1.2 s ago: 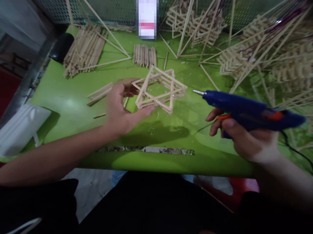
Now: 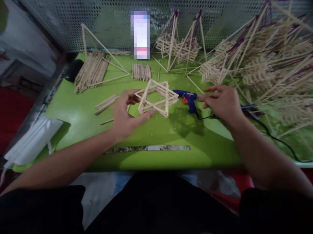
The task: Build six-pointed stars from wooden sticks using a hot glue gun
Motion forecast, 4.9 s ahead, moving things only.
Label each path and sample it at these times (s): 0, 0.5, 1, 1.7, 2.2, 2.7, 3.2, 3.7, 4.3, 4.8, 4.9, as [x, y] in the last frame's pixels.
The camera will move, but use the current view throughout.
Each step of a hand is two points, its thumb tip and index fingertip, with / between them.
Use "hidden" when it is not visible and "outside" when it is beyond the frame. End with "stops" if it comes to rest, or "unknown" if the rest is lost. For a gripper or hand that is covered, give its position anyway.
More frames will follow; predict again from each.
six-pointed wooden stick star: [156, 98] [161, 109] [162, 118] stops
left hand: [152, 112]/[143, 94] [157, 119]/[150, 104] [155, 139]/[155, 101] [153, 132]/[162, 100] [151, 135]/[162, 99] stops
right hand: [195, 95]/[203, 94] [189, 98]/[187, 99] [187, 112]/[184, 112] [180, 122]/[175, 124] stops

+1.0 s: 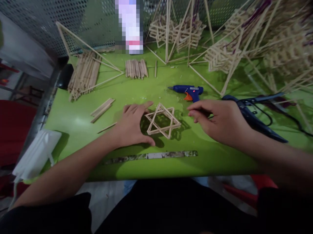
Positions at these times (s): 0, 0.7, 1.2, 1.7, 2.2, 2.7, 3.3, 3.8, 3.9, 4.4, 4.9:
left hand: [156, 145]/[153, 102] [152, 139]/[160, 102] [150, 142]/[159, 100] [150, 142]/[160, 102] [150, 142]/[160, 103] [150, 142]/[160, 102] [151, 141]/[160, 101] [150, 143]/[160, 103] stops
right hand: [190, 113]/[187, 114] [183, 126]/[176, 128] [183, 124]/[178, 128] [184, 125]/[179, 129] [184, 125]/[178, 129] [184, 125]/[179, 129] [183, 125]/[177, 130] [183, 125]/[178, 129] stops

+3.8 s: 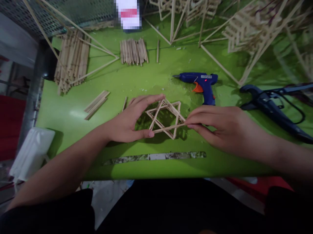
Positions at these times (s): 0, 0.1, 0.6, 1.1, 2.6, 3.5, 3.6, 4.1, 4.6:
left hand: [152, 143]/[164, 96] [152, 144]/[164, 97] [152, 145]/[163, 98] [152, 145]/[162, 96] [144, 111]/[144, 95] [170, 158]/[168, 164] [171, 160]/[169, 169] [165, 153]/[165, 163] [162, 154]/[162, 163]
right hand: [192, 124]/[185, 128] [192, 124]/[185, 127] [191, 124]/[185, 128] [191, 124]/[187, 126] [194, 112]/[192, 113] [190, 172]/[165, 160] [190, 182]/[161, 165] [181, 195]/[158, 155] [180, 202]/[156, 160]

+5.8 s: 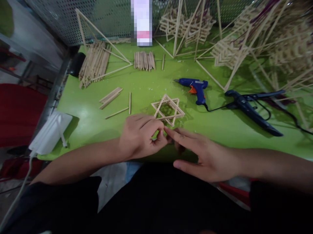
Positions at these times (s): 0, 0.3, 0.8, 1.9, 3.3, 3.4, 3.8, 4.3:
six-pointed wooden stick star: [167, 109] [167, 109] [167, 109] [167, 109] [171, 103] [171, 102] [163, 88] [143, 78]
left hand: [158, 128]/[159, 134] [164, 128]/[164, 132] [163, 128]/[163, 134] [165, 128]/[161, 131] [161, 121]/[155, 87] [161, 119]/[154, 87] [157, 106]/[144, 77] [145, 89]/[129, 70]
right hand: [175, 163]/[161, 126] [177, 161]/[164, 124] [172, 162]/[158, 132] [182, 142]/[168, 124] [206, 93]/[208, 98] [205, 92]/[205, 94] [192, 102]/[197, 103] [192, 104]/[196, 107]

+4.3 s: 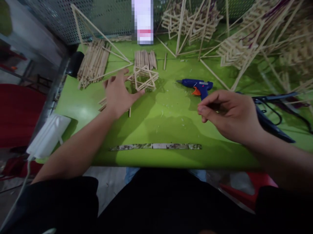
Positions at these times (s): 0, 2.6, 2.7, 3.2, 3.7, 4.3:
small bunch of wooden sticks: hidden [110, 95] [110, 95] [111, 94] [164, 116] [143, 96]
left hand: [146, 91]/[130, 70] [110, 102]/[104, 102] [109, 101]/[105, 102] [107, 100]/[104, 101] [162, 116]/[162, 118] [146, 96]/[147, 97]
right hand: [196, 108]/[200, 111] [188, 131]/[189, 132] [188, 131]/[189, 132] [188, 132]/[189, 132] [180, 126]/[180, 124] [172, 147]/[175, 119]

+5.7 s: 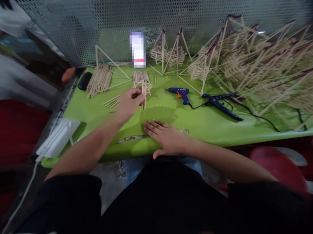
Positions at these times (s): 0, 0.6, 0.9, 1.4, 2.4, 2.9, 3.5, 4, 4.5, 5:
small bunch of wooden sticks: [144, 97] [149, 100] [145, 98] [144, 97] [144, 98] [145, 98] [148, 99] [149, 102] stops
left hand: [146, 96]/[146, 99] [150, 100]/[150, 101] [147, 97]/[147, 99] [145, 96]/[145, 98] [145, 96]/[145, 98] [147, 96]/[145, 98] [149, 99]/[148, 101] [149, 102]/[150, 104] stops
right hand: [152, 157]/[145, 129] [216, 136]/[227, 121] [174, 127]/[173, 121] [153, 119]/[155, 119] [186, 136]/[189, 116] [168, 133]/[167, 115] [222, 139]/[238, 123] [185, 127]/[182, 123] [175, 116]/[173, 118] [180, 114]/[177, 115]

